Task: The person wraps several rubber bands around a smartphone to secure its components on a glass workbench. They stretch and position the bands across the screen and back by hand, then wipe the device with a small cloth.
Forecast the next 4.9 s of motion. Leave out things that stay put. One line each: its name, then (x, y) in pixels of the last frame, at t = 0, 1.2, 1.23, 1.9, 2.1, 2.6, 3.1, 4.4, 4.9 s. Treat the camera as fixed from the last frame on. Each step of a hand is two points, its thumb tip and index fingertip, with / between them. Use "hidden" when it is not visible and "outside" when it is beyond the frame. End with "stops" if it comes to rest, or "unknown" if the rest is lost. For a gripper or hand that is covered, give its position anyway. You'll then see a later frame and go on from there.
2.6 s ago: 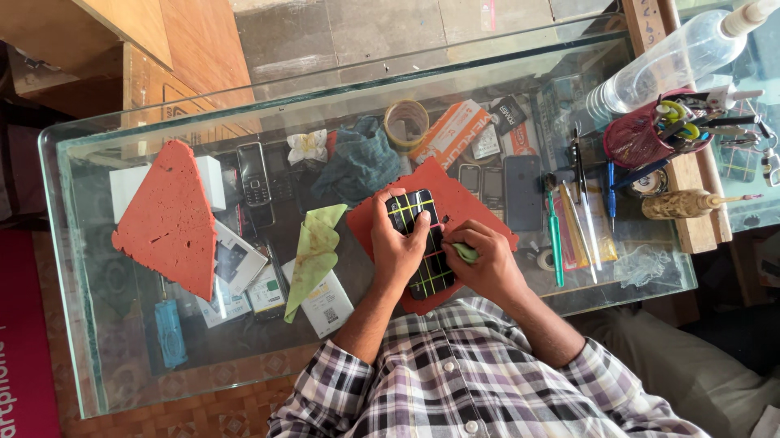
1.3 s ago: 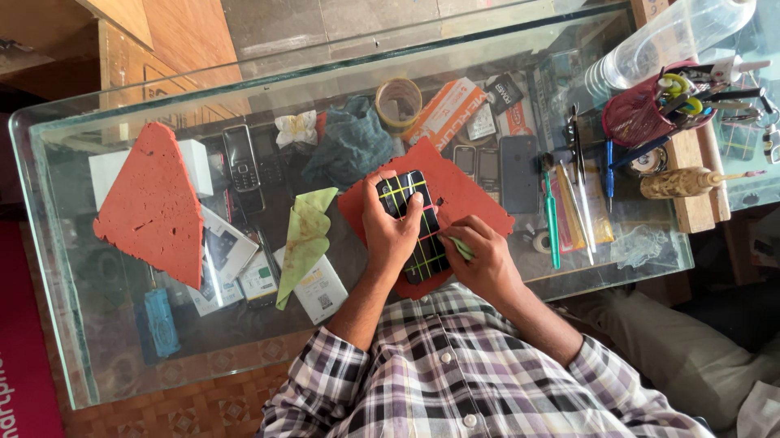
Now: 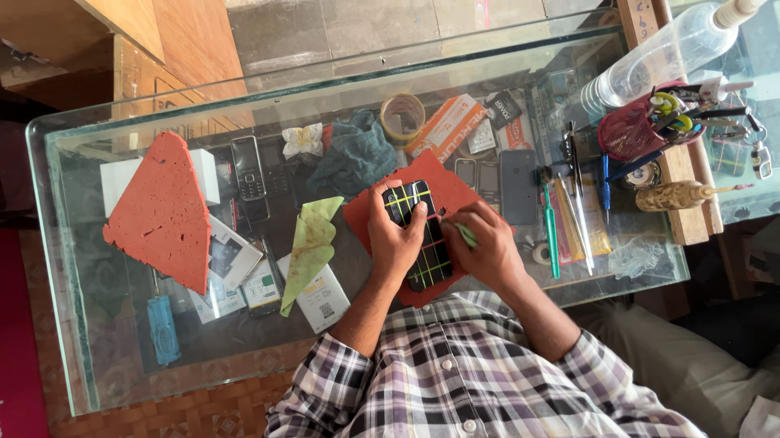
small green wiping cloth: (467, 236) (478, 286) (477, 287) (474, 280) (470, 286) (473, 275) (473, 279) (445, 206) (462, 226)
left hand: (422, 204)/(400, 183) (424, 202)/(404, 181) (425, 202)/(404, 181) (425, 201)/(404, 180) (426, 200)/(404, 180) (423, 203)/(402, 184) (424, 204)/(401, 183) (367, 200)/(413, 185) (371, 199)/(418, 185)
right hand: (448, 227)/(448, 219) (460, 280)/(459, 269) (458, 280)/(457, 270) (461, 273)/(460, 262) (454, 280)/(454, 271) (462, 269)/(462, 259) (459, 272)/(459, 261) (428, 195)/(427, 185) (420, 216)/(414, 204)

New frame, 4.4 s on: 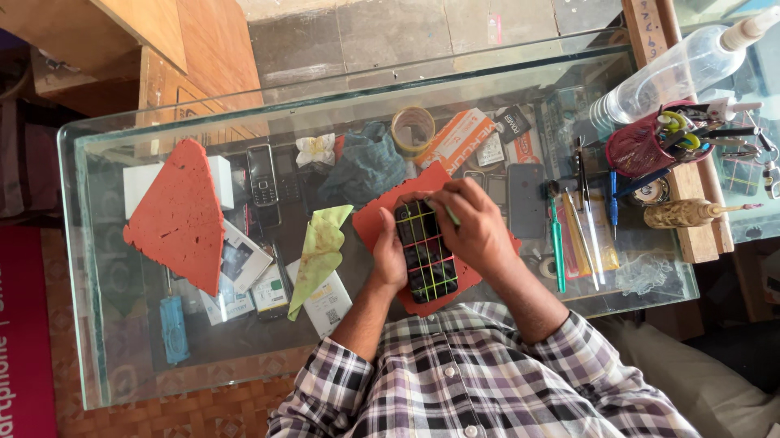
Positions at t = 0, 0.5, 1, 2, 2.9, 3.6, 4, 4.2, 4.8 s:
small green wiping cloth: (452, 215) (468, 235) (483, 253) (468, 280) (464, 279) (468, 278) (470, 285) stops
left hand: (376, 207)/(421, 195) (380, 206)/(426, 195) (376, 202)/(424, 194) (378, 197)/(411, 192) (374, 199)/(404, 193) (376, 200)/(407, 189) (369, 200)/(417, 191) (364, 199)/(423, 189) (365, 201)/(417, 194)
right hand: (436, 204)/(434, 194) (427, 224)/(422, 212) (465, 259)/(463, 237) (436, 304)/(452, 247) (426, 305)/(450, 240) (440, 302)/(452, 240) (447, 301)/(453, 248) stops

